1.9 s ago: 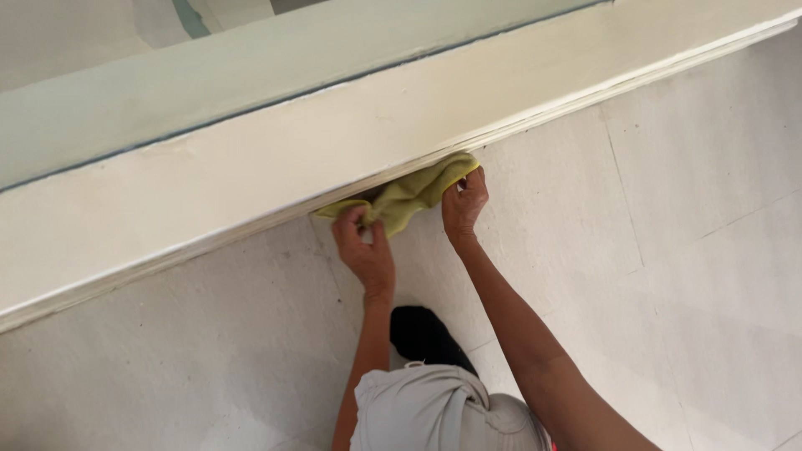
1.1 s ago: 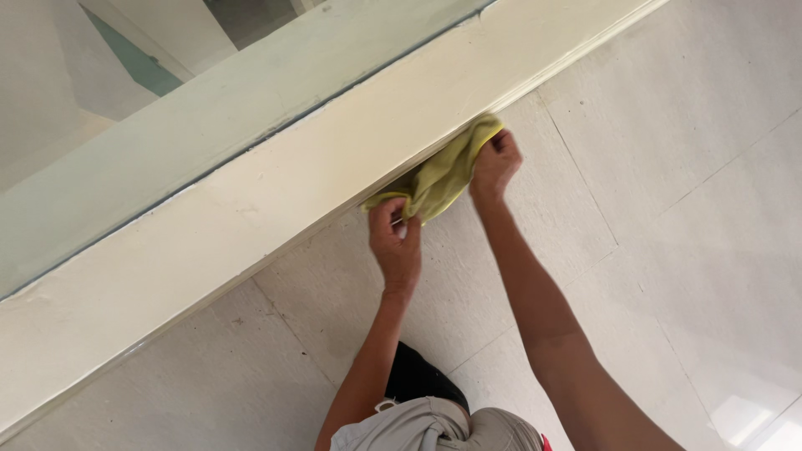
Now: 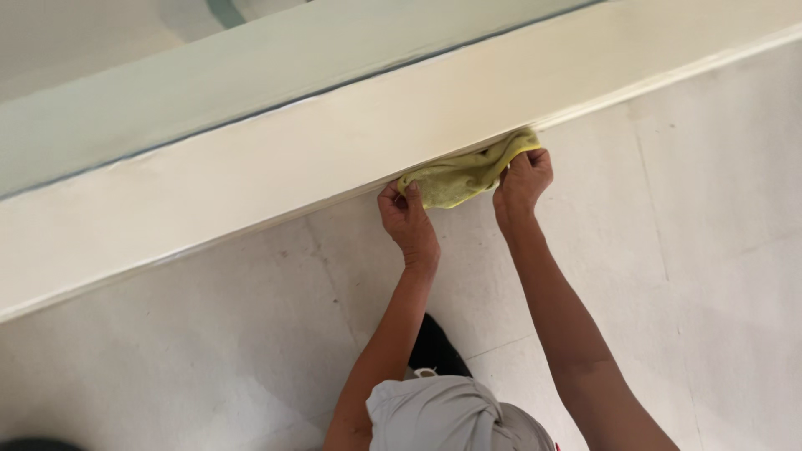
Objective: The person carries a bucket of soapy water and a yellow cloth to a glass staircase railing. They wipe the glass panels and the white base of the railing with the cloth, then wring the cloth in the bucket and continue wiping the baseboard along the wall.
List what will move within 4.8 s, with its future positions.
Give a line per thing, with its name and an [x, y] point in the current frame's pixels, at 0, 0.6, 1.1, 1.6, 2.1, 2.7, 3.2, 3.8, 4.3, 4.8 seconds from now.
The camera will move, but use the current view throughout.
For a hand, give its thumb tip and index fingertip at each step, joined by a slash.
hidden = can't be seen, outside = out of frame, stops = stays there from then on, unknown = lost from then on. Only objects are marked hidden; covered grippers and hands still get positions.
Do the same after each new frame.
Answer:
yellow cloth: [464, 175] [290, 228] [443, 174] [338, 217] [470, 175] [485, 173] [457, 174] [259, 228] [299, 209] [175, 237]
left hand: [410, 182]/[404, 184] [252, 232]/[253, 239] [404, 176]/[400, 181] [310, 214]/[310, 222] [440, 170]/[434, 174] [456, 168]/[450, 170] [427, 170]/[423, 178] [225, 230]/[233, 240] [252, 211]/[256, 218] [139, 242]/[153, 249]
right hand: [515, 141]/[521, 147] [311, 211]/[316, 208] [457, 157]/[460, 158] [358, 193]/[360, 191] [486, 154]/[486, 156] [504, 152]/[503, 157] [466, 153]/[471, 160] [268, 218]/[268, 210] [304, 198]/[305, 185] [173, 242]/[172, 222]

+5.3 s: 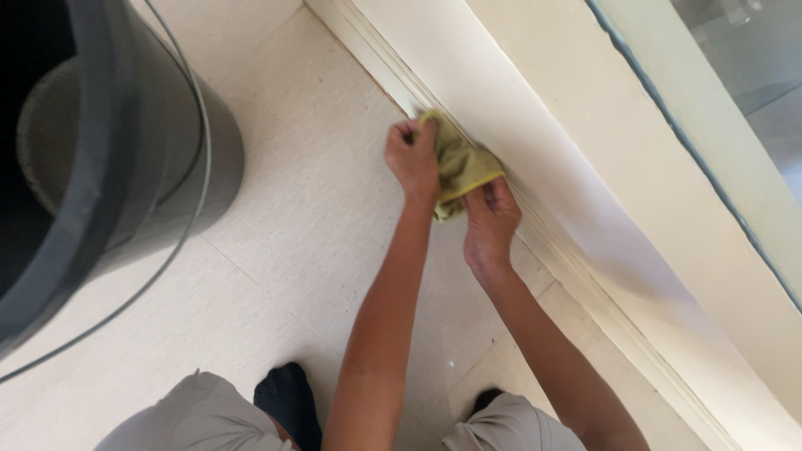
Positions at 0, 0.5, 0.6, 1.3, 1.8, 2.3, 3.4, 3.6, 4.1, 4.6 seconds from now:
yellow cloth: [459, 167] [373, 64] [371, 60] [404, 103] [452, 158] [461, 171] [433, 146] [468, 199] [566, 314] [560, 317]
left hand: [431, 121]/[423, 129] outside outside [357, 24]/[351, 38] [417, 96]/[408, 105] [445, 135]/[437, 140] [401, 84]/[393, 93] [444, 147]/[436, 152] [549, 275]/[538, 275] [557, 297]/[545, 296]
right hand: [470, 182]/[478, 163] [391, 92]/[396, 72] [392, 92]/[397, 72] [453, 154]/[455, 148] [485, 188]/[492, 175] [475, 207]/[472, 180] [468, 192]/[461, 162] [506, 257]/[507, 225] [573, 330]/[580, 322] [568, 334]/[580, 329]

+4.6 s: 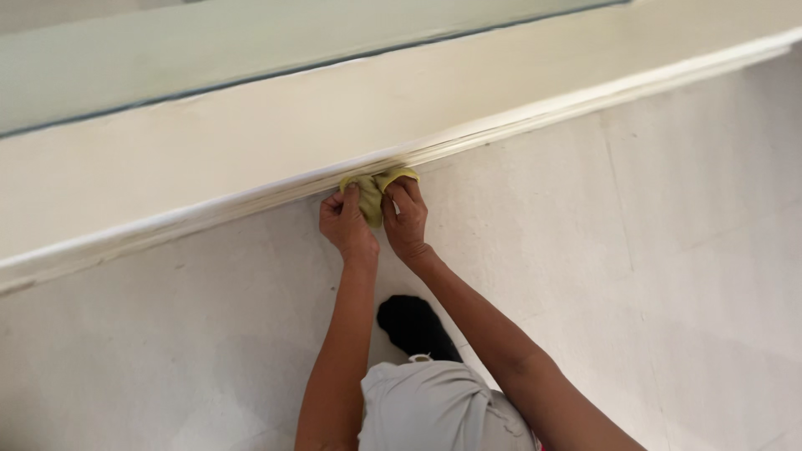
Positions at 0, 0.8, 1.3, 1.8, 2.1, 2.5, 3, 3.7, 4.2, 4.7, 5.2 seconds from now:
yellow cloth: [372, 193] [473, 169] [468, 175] [505, 159] [557, 143] [538, 142] [591, 123] [488, 159] [516, 146] [486, 160] [502, 167]
left hand: [353, 183]/[348, 194] [456, 163]/[452, 161] [445, 180]/[441, 182] [483, 166]/[483, 164] [491, 165]/[490, 164] [491, 152]/[493, 156] [509, 144]/[505, 152] [425, 173]/[427, 174] [481, 187]/[499, 159] [437, 207]/[453, 182] [471, 198]/[482, 180]
right hand: [391, 194]/[387, 184] [491, 157]/[491, 156] [489, 166]/[490, 164] [530, 149]/[529, 144] [597, 130]/[603, 122] [568, 127]/[561, 126] [611, 122]/[609, 118] [545, 128]/[550, 129] [560, 122]/[592, 106] [518, 150]/[519, 150] [568, 131]/[567, 130]

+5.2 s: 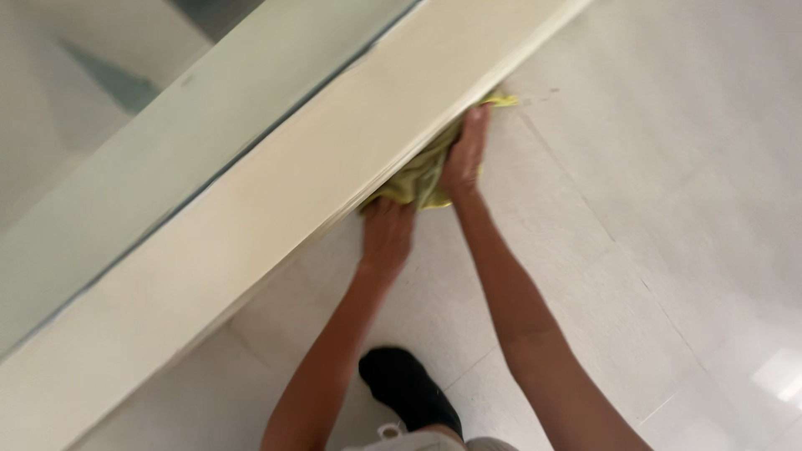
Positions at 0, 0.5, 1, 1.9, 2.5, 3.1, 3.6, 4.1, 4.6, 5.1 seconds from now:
yellow cloth: [426, 172] [301, 290] [318, 263] [297, 266] [339, 244] [388, 183] [410, 162] [473, 105] [569, 32] [576, 53]
left hand: [407, 218]/[411, 195] [278, 307]/[276, 301] [292, 267]/[286, 267] [277, 279]/[259, 274] [306, 262]/[293, 252] [357, 237]/[364, 202] [372, 218]/[388, 181] [422, 187]/[452, 137] [506, 101]/[525, 65] [533, 88]/[551, 55]
right hand: [476, 107]/[486, 95] [307, 266]/[312, 253] [327, 232]/[327, 228] [316, 233]/[305, 235] [373, 197]/[371, 195] [436, 129]/[438, 125] [460, 105]/[475, 97] [531, 55]/[531, 46] outside outside

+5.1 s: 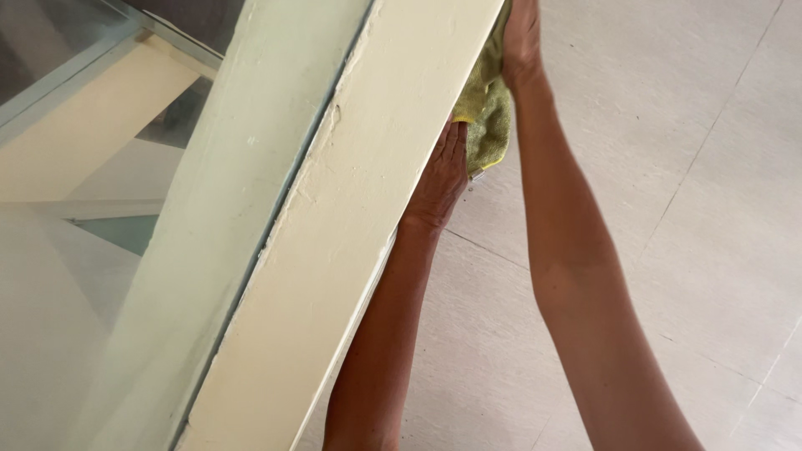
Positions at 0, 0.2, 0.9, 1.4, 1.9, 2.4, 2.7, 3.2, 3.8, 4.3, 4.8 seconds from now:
yellow cloth: [485, 106] [475, 109] [383, 278] [321, 378] outside outside outside outside outside outside outside
left hand: [457, 159]/[459, 122] [452, 159]/[458, 124] [365, 346]/[366, 298] [319, 433]/[301, 405] outside outside outside outside outside outside outside
right hand: outside [501, 24]/[488, 6] [390, 253]/[376, 249] [320, 322]/[313, 312] [249, 427]/[244, 420] outside outside outside outside outside outside

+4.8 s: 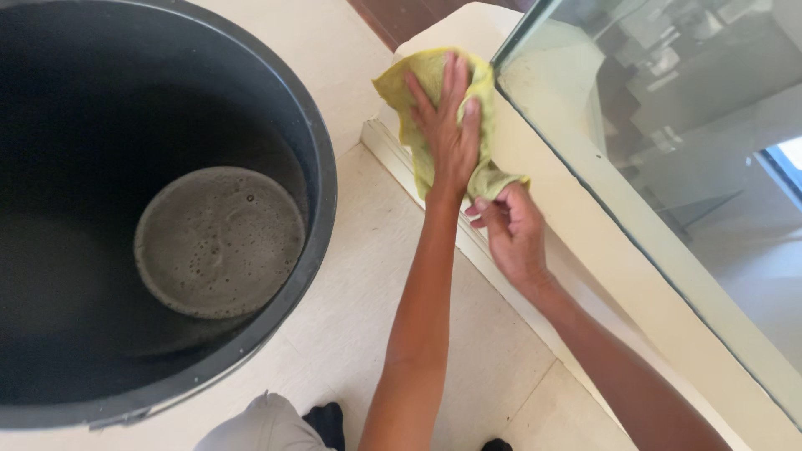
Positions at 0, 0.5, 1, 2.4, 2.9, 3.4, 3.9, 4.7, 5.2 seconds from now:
yellow cloth: [441, 123] [448, 191] [446, 204] [367, 330] [392, 301] [383, 223] [389, 92] [463, 82] [480, 157]
black plastic bucket: [157, 213] [157, 213] [157, 213] [244, 251] [281, 222] [284, 138] [347, 5] outside [480, 40]
left hand: [467, 101]/[445, 62] [440, 175]/[423, 158] [433, 203]/[445, 192] [115, 337]/outside [151, 293]/[133, 303] [125, 139]/[108, 145] outside outside [409, 8]/[400, 5]
right hand: [481, 200]/[482, 198] [468, 222]/[475, 221] [450, 232]/[461, 200] [346, 269]/[367, 239] [369, 235]/[381, 204] [378, 163]/[395, 144] [405, 51]/[430, 47] [484, 48]/[509, 54] [504, 123]/[517, 129]

